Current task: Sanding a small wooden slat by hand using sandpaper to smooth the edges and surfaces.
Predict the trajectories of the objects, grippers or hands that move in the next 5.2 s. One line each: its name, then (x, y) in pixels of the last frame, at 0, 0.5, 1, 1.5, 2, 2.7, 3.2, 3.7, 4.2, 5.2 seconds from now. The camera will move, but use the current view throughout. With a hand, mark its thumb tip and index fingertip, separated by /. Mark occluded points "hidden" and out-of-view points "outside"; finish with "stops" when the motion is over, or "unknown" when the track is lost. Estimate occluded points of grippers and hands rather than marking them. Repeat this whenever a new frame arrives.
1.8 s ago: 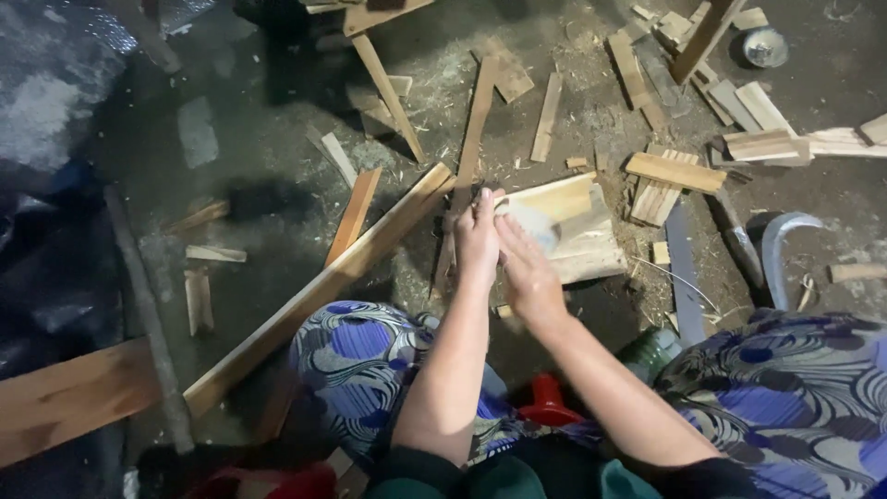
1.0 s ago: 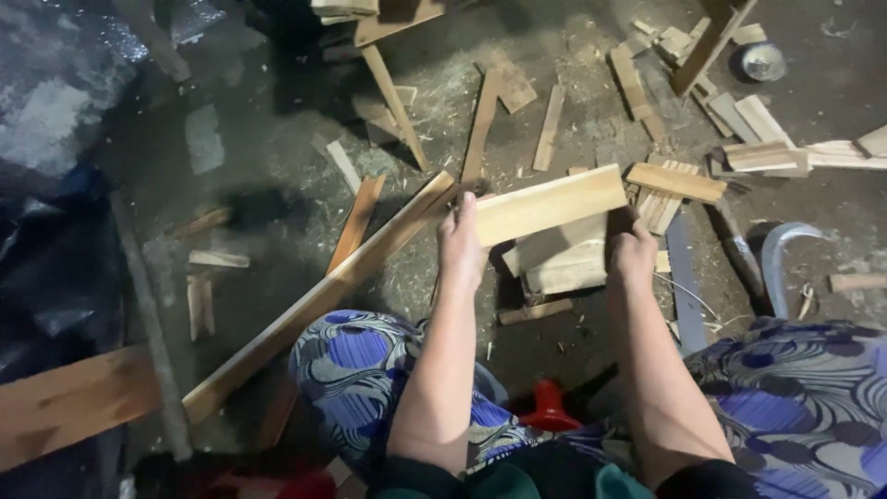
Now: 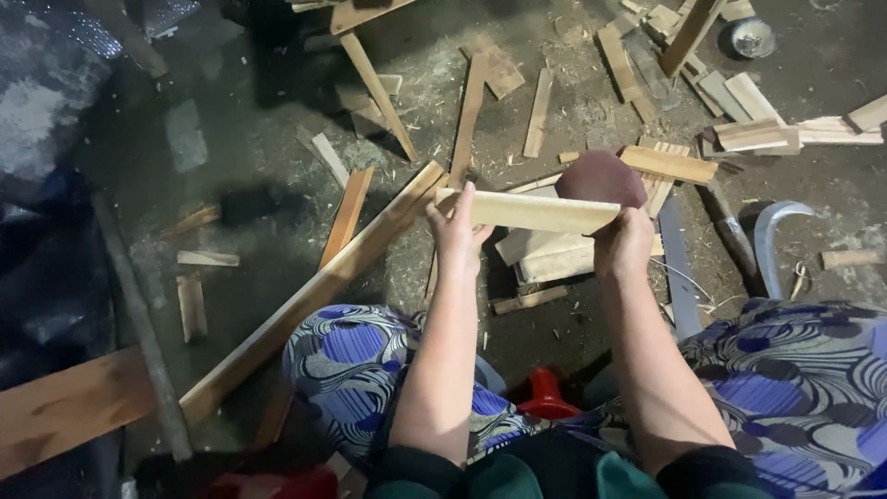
small pale wooden slat: (528, 211) (496, 202) (479, 220) (490, 209) (496, 223) (488, 203) (488, 212) (504, 195) (503, 194) (509, 206)
maroon sandpaper with pale backing: (600, 183) (605, 193) (527, 222) (597, 193) (543, 221) (579, 209) (587, 218) (524, 252) (539, 251) (545, 200)
left hand: (471, 182)/(440, 198) (449, 205)/(406, 182) (460, 188)/(416, 202) (424, 186)/(398, 202) (450, 189)/(428, 211) (398, 198)/(422, 166) (389, 199)/(410, 178) (419, 188)/(419, 147) (426, 190)/(421, 146) (470, 196)/(482, 157)
right hand: (617, 216)/(615, 195) (610, 200)/(613, 198) (492, 252)/(481, 221) (592, 223)/(586, 180) (528, 242)/(509, 212) (571, 232)/(547, 203) (593, 236)/(587, 204) (552, 226)/(551, 225) (574, 212)/(562, 219) (546, 212)/(523, 206)

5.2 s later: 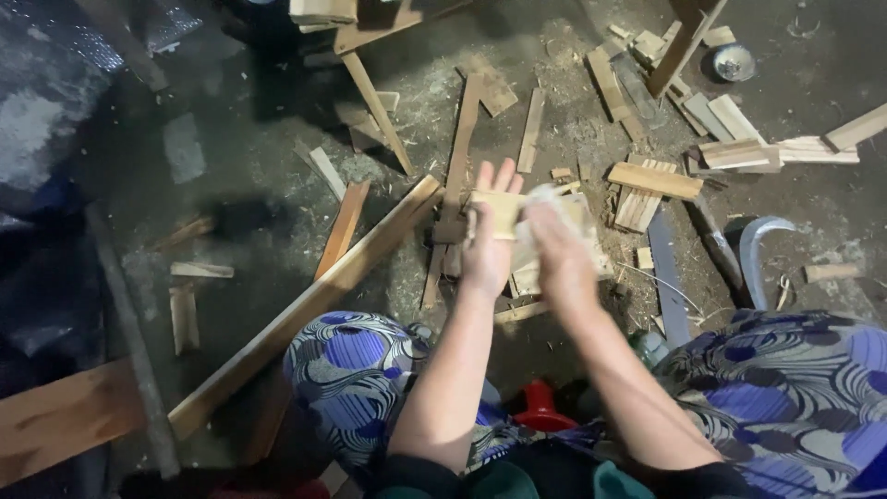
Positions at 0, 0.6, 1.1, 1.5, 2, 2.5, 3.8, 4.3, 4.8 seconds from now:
small pale wooden slat: (510, 215) (540, 252) (570, 261) (559, 232) (554, 180) (618, 192) (619, 196) (608, 198) (616, 191)
maroon sandpaper with pale backing: (545, 209) (596, 191) (615, 165) (552, 132) (513, 100) (571, 132) (556, 190) (562, 188) (562, 178)
left hand: (472, 205)/(483, 165) (478, 194)/(507, 161) (530, 148)/(559, 147) (484, 138)/(505, 131) (447, 126)/(468, 110) (550, 168)/(511, 114) (565, 221)/(590, 200) (569, 197)/(590, 177) (572, 186)/(598, 171)
right hand: (546, 222)/(523, 216) (603, 217)/(615, 191) (614, 184)/(622, 164) (682, 160)/(618, 155) (642, 191)/(629, 157) (649, 212)/(661, 167) (631, 208)/(623, 180) (650, 211)/(639, 178) (650, 205)/(638, 157)

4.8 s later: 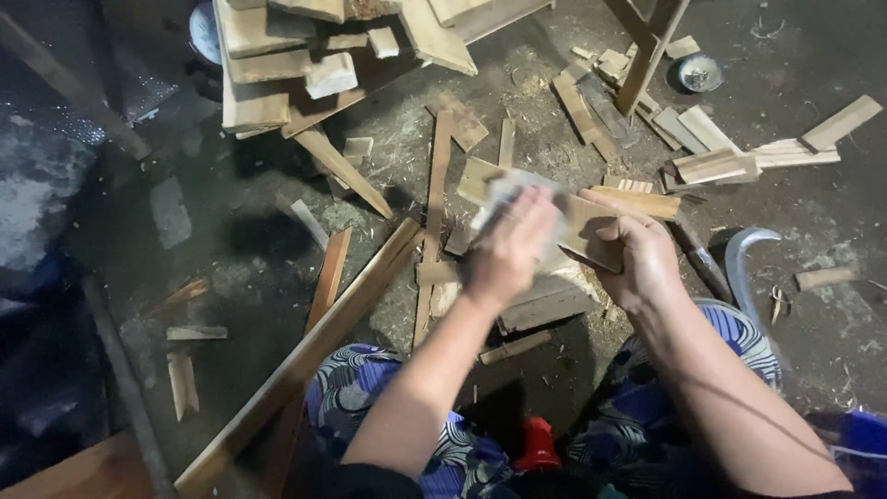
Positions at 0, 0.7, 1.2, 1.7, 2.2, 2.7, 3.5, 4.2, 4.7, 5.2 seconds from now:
small pale wooden slat: (568, 222) (548, 211) (549, 213) (536, 223) (570, 243) (499, 215) (565, 197) (544, 202) (585, 187) (613, 191)
maroon sandpaper with pale backing: (518, 211) (457, 191) (471, 182) (452, 195) (514, 213) (550, 228) (471, 190) (501, 188) (535, 227) (519, 235)
left hand: (530, 217)/(552, 200) (475, 206)/(483, 180) (482, 193)/(495, 170) (474, 205)/(488, 177) (545, 221)/(561, 203) (577, 249)/(598, 223) (489, 204)/(500, 180) (514, 214)/(528, 179) (550, 247)/(576, 227) (535, 257)/(556, 237)
right hand: (601, 234)/(584, 186) (607, 229)/(590, 186) (613, 189)/(583, 195) (591, 213)/(586, 221) (611, 196)/(592, 204) (639, 183)/(616, 183) (658, 176)/(642, 169) (577, 239)/(576, 178) (599, 215)/(579, 186) (602, 188)/(602, 185)

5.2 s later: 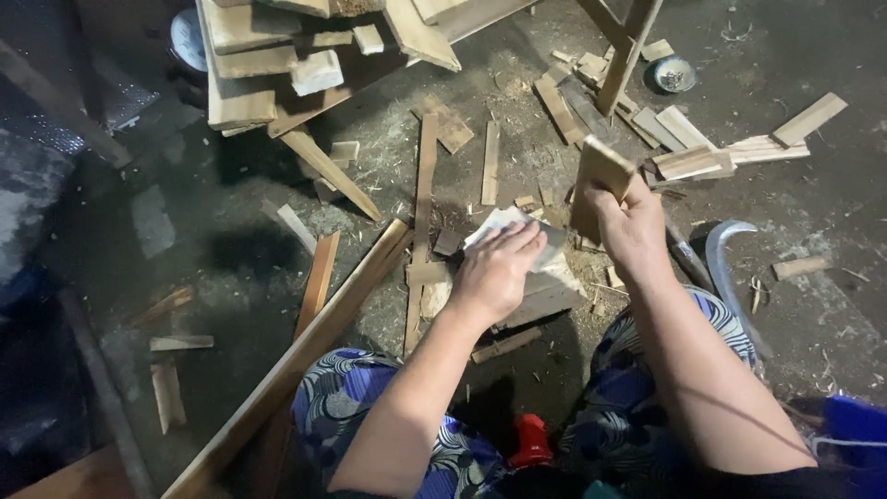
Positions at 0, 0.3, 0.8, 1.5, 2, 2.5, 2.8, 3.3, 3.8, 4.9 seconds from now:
small pale wooden slat: (600, 190) (593, 191) (571, 198) (577, 201) (581, 195) (573, 209) (574, 203) (569, 208) (571, 215) (594, 196)
maroon sandpaper with pale backing: (510, 236) (507, 221) (468, 206) (534, 221) (549, 221) (517, 213) (463, 201) (464, 211) (489, 218) (524, 220)
left hand: (527, 256)/(547, 237) (523, 235)/(541, 207) (478, 219)/(492, 191) (541, 229)/(563, 205) (552, 229)/(580, 212) (532, 210)/(553, 195) (477, 217)/(493, 184) (474, 219)/(492, 189) (503, 225)/(524, 187) (545, 230)/(565, 219)
right hand: (590, 188)/(590, 184) (598, 185)/(606, 176) (649, 168)/(626, 153) (628, 175)/(603, 163) (647, 163)/(603, 162) (647, 170)/(602, 163) (669, 170)/(620, 158) (658, 169)/(620, 163) (659, 167)/(608, 167) (677, 156)/(655, 132)

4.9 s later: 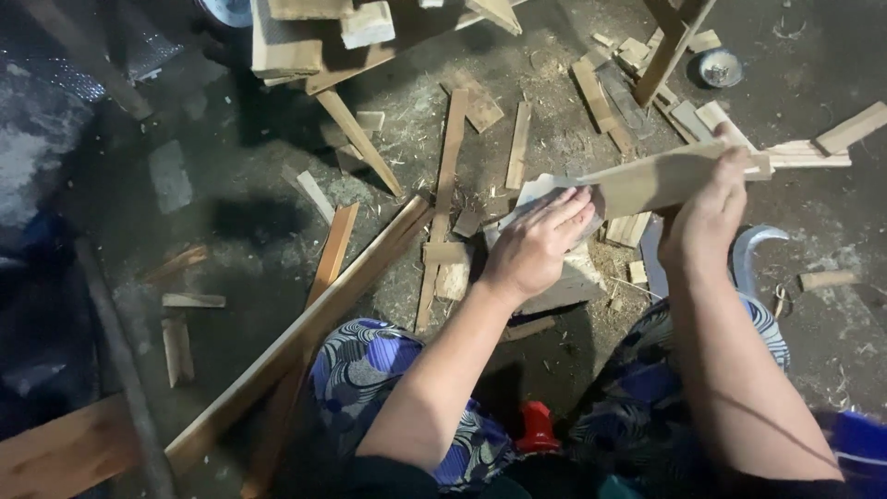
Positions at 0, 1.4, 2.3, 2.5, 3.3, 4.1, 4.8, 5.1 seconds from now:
small pale wooden slat: (631, 187) (623, 191) (606, 201) (605, 187) (604, 195) (504, 175) (537, 197) (517, 190)
maroon sandpaper with pale backing: (553, 208) (524, 192) (558, 214) (515, 197) (544, 210) (508, 202) (427, 161) (571, 206)
left hand: (574, 220)/(596, 209) (532, 205)/(558, 180) (578, 217)/(593, 207) (536, 204)/(552, 189) (569, 217)/(578, 194) (491, 177)/(489, 182) (437, 168)/(436, 153) (579, 229)/(589, 203)
right hand: (729, 149)/(700, 124) (726, 150)/(682, 150) (656, 164)/(608, 161) (709, 150)/(665, 135) (693, 160)/(660, 143) (535, 241)/(562, 198) (614, 176)/(606, 172) (640, 168)/(605, 161)

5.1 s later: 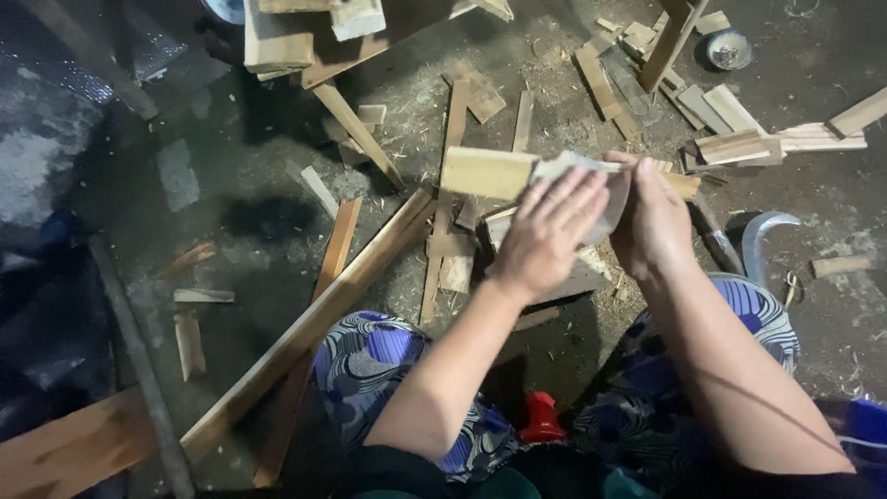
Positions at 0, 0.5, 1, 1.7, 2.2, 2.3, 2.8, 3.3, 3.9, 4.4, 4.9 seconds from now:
small pale wooden slat: (524, 177) (540, 187) (529, 193) (543, 186) (547, 198) (551, 206) (580, 211) (561, 202) (572, 192) (556, 199) (553, 217)
maroon sandpaper with pale backing: (579, 194) (591, 199) (571, 202) (589, 202) (556, 197) (592, 211) (549, 209) (479, 201) (469, 197) (468, 192) (489, 199)
left hand: (588, 217)/(598, 190) (604, 230)/(626, 188) (574, 205)/(591, 191) (597, 238)/(620, 199) (569, 218)/(569, 187) (620, 240)/(623, 206) (568, 224)/(557, 189) (509, 212)/(502, 196) (497, 197)/(490, 192) (494, 191)/(493, 179) (519, 204)/(510, 178)
right hand: (650, 154)/(614, 147) (659, 153)/(631, 161) (649, 151)/(605, 159) (658, 156)/(611, 158) (644, 166)/(604, 170) (642, 168)/(601, 173) (637, 173)/(600, 178) (639, 172)/(607, 173) (668, 157)/(632, 160) (621, 187)/(610, 185) (599, 200)/(587, 210)

